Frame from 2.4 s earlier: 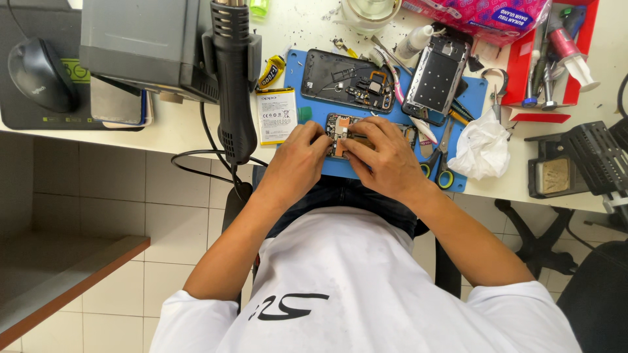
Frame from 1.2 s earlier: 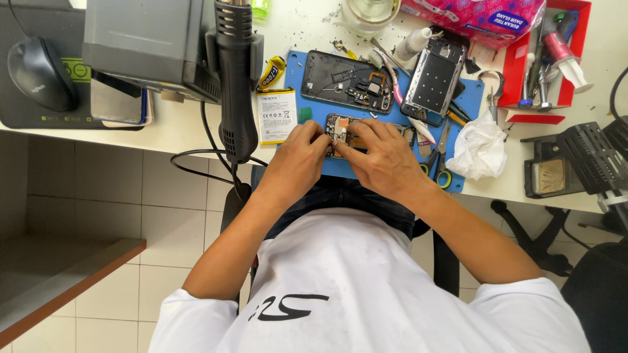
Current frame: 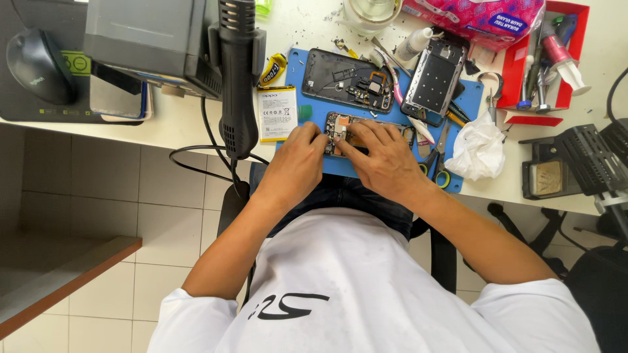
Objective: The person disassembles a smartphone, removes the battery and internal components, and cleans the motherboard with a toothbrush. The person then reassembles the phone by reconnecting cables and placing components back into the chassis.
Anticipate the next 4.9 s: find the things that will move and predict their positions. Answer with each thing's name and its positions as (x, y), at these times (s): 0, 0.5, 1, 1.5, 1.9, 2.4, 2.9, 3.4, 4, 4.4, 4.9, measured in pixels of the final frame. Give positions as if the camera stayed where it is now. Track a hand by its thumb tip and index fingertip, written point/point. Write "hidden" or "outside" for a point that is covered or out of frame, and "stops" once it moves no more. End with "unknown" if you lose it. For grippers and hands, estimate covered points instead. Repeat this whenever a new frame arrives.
left hand: (316, 150)/(324, 143) (316, 150)/(322, 146) (326, 131)/(326, 124) (330, 127)/(330, 121) (340, 124)/(339, 117) (344, 106)/(335, 101) (347, 108)/(341, 98) (345, 112)/(339, 99) (366, 106)/(379, 106) (362, 105)/(376, 112) (366, 105)/(376, 115)
right hand: (348, 150)/(338, 140) (348, 149)/(337, 139) (358, 102)/(358, 93) (361, 103)/(361, 91) (397, 109)/(397, 101) (400, 105)/(395, 97) (394, 101)/(391, 98) (380, 90)/(376, 90) (377, 110)/(379, 105) stops

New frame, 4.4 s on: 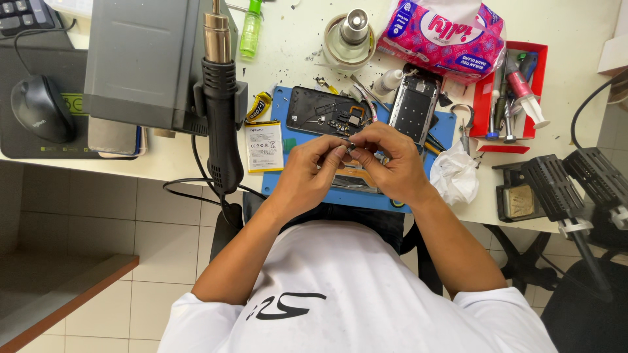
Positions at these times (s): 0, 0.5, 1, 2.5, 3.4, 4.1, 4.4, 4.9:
small black camera module: (350, 146) (349, 150) (381, 129) (331, 156) (325, 161) (371, 128) hidden hidden
left hand: (338, 144)/(352, 149) (341, 144)/(351, 152) (338, 141)/(345, 134) (311, 150)/(316, 145) (321, 163)/(327, 170) (329, 155)/(327, 146) (339, 158)/(337, 146) (330, 154)/(328, 141)
right hand: (351, 148)/(353, 141) (351, 150)/(351, 145) (384, 129)/(385, 124) (335, 156)/(331, 157) (328, 163)/(326, 164) (369, 129)/(373, 129) (360, 129)/(361, 127) (364, 141)/(365, 136)

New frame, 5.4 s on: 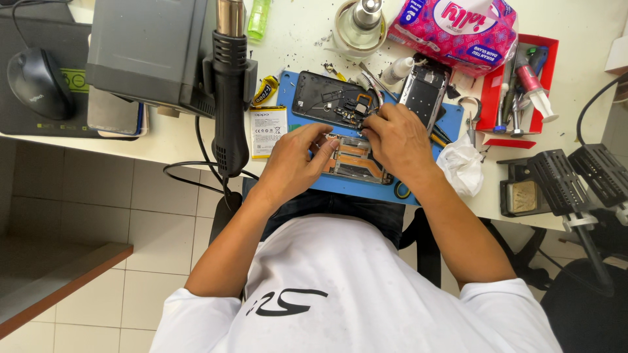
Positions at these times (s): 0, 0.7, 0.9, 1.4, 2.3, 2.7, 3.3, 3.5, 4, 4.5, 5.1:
small silver phone component: (361, 126) (347, 136) (347, 140) (339, 149) (324, 154) (320, 164) hidden hidden hidden hidden hidden
left hand: (335, 140)/(332, 129) (344, 139)/(352, 135) (343, 142)/(350, 137) (335, 145)/(339, 136) (314, 151)/(319, 143) (311, 163)/(313, 152) (310, 167)/(312, 163) stops
right hand: (369, 130)/(368, 128) (351, 136)/(346, 135) (350, 135)/(342, 138) (335, 154)/(340, 141) (333, 154)/(331, 154) (328, 164)/(326, 165) (330, 171)/(326, 164) (326, 173)/(324, 169) (324, 173)/(323, 169) stops

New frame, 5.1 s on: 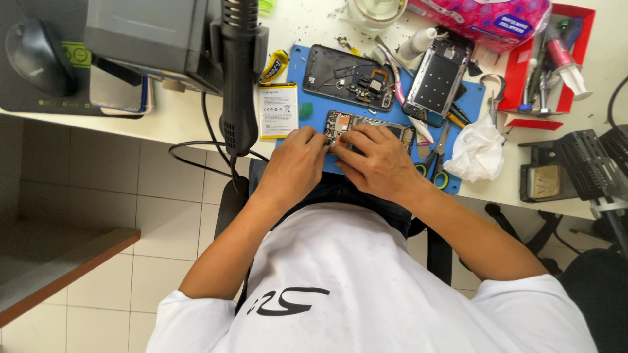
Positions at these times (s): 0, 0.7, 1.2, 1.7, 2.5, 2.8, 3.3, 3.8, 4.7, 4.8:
tiny dark phone part: hidden hidden hidden (375, 98) (346, 126) (341, 121) (345, 130) (358, 107) hidden hidden
left hand: (324, 146)/(322, 144) (325, 131)/(325, 126) (322, 119)/(331, 105) (320, 121)/(331, 105) (340, 129)/(345, 118) (337, 129)/(341, 118) (341, 132)/(345, 128) (311, 118)/(321, 106) (338, 139)/(325, 141) (341, 140)/(327, 140)
right hand: (336, 159)/(335, 150) (336, 159)/(337, 150) (386, 96)/(384, 89) (382, 97)/(380, 101) (349, 123)/(346, 121) (342, 122)/(334, 122) (348, 128)/(344, 131) (362, 104)/(363, 110) (348, 162)/(352, 114) (347, 160)/(353, 113)

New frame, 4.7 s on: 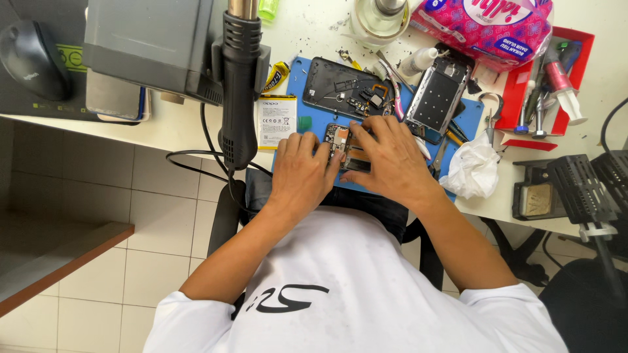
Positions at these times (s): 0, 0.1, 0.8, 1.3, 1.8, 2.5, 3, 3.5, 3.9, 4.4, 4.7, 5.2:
phone motherboard: (337, 143) (337, 144) (341, 144) (342, 144) (342, 148) (345, 148) stops
left hand: (336, 152)/(323, 154) (339, 154)/(325, 153) (343, 153)/(328, 141) (347, 158)/(340, 142) (326, 169)/(339, 145) (322, 165)/(338, 139) (320, 158)/(334, 136) (331, 118)/(332, 102) (342, 102)/(339, 98) (341, 98)/(337, 100) (336, 97)/(338, 95) (342, 100)/(339, 98)
right hand: (345, 174)/(351, 128) (345, 173)/(352, 127) (345, 169)/(352, 125) (344, 165)/(355, 125) (350, 175)/(354, 121) (337, 168)/(345, 117) (335, 169)/(346, 116) (338, 167)/(350, 116) (337, 170)/(356, 116) stops

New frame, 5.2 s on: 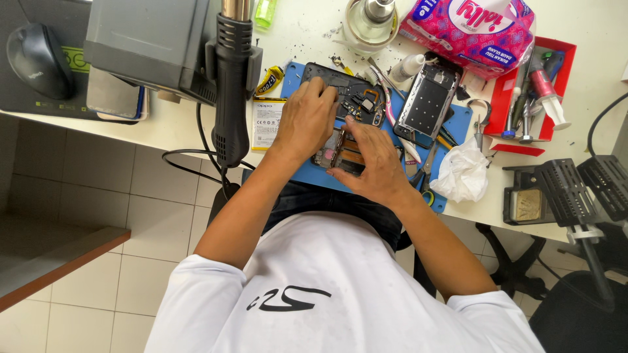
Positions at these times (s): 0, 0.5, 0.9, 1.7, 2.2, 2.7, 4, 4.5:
left hand: (335, 103)/(332, 101) (317, 106)/(325, 105) (325, 101)/(330, 100) (337, 111)/(344, 114) (335, 112)/(342, 112) (339, 119)/(343, 120) (316, 138)/(319, 135) (315, 141)/(316, 139)
right hand: (329, 169)/(347, 116) (328, 169)/(346, 117) (328, 168)/(345, 117) (328, 168)/(338, 125) stops

